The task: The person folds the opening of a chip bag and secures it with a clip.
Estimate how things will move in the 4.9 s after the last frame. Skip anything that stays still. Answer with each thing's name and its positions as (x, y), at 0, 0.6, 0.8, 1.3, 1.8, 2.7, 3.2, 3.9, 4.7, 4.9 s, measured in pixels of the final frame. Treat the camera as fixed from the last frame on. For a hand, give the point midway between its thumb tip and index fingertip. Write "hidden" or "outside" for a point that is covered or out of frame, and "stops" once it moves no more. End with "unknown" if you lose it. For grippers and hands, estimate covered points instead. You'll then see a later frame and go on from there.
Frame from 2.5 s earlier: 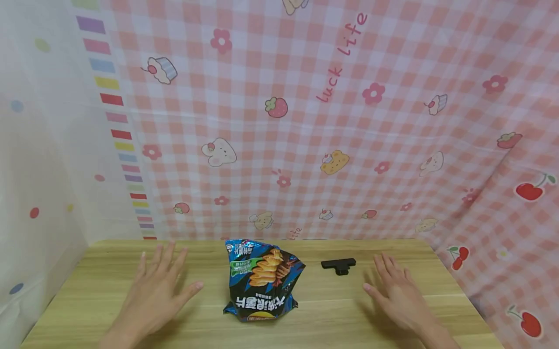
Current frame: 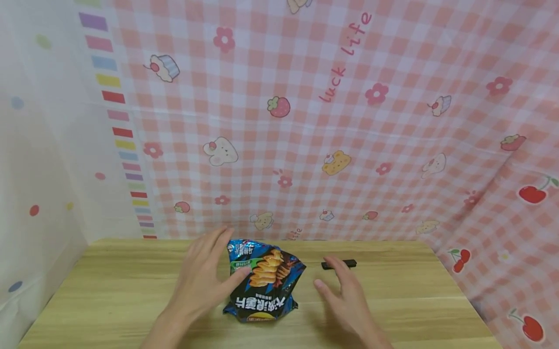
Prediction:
left hand: (242, 244) (259, 241) (264, 241) (271, 245) (270, 243) (264, 244) (265, 249) (268, 254) (267, 246) (265, 247)
right hand: (316, 262) (301, 259) (296, 256) (293, 262) (293, 263) (296, 267) (295, 267) (297, 265) (290, 270) (291, 270)

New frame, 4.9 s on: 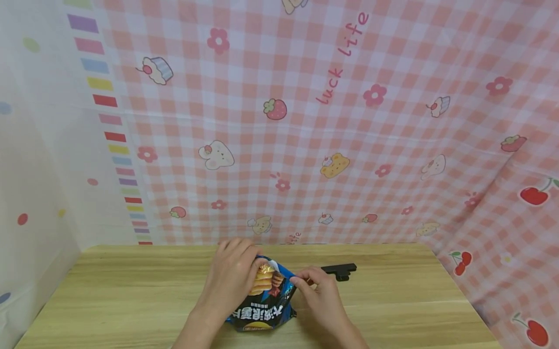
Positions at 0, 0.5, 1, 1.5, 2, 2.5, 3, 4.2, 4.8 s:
right hand: (290, 275) (292, 274) (291, 273) (299, 268) (315, 267) (327, 268) (332, 272) (337, 272) (334, 267)

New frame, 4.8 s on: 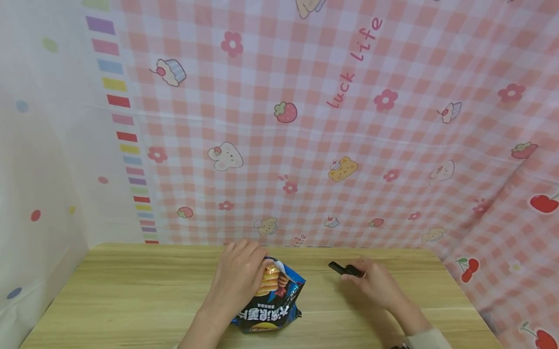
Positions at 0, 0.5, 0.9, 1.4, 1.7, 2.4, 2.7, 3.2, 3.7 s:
black bag clip: (346, 270) (335, 265) (324, 262) (311, 261) (302, 264) (292, 267) (288, 266) (284, 264) (283, 263)
right hand: (339, 270) (329, 266) (319, 261) (308, 263) (302, 266) (295, 269) (292, 267) (288, 265) (285, 265)

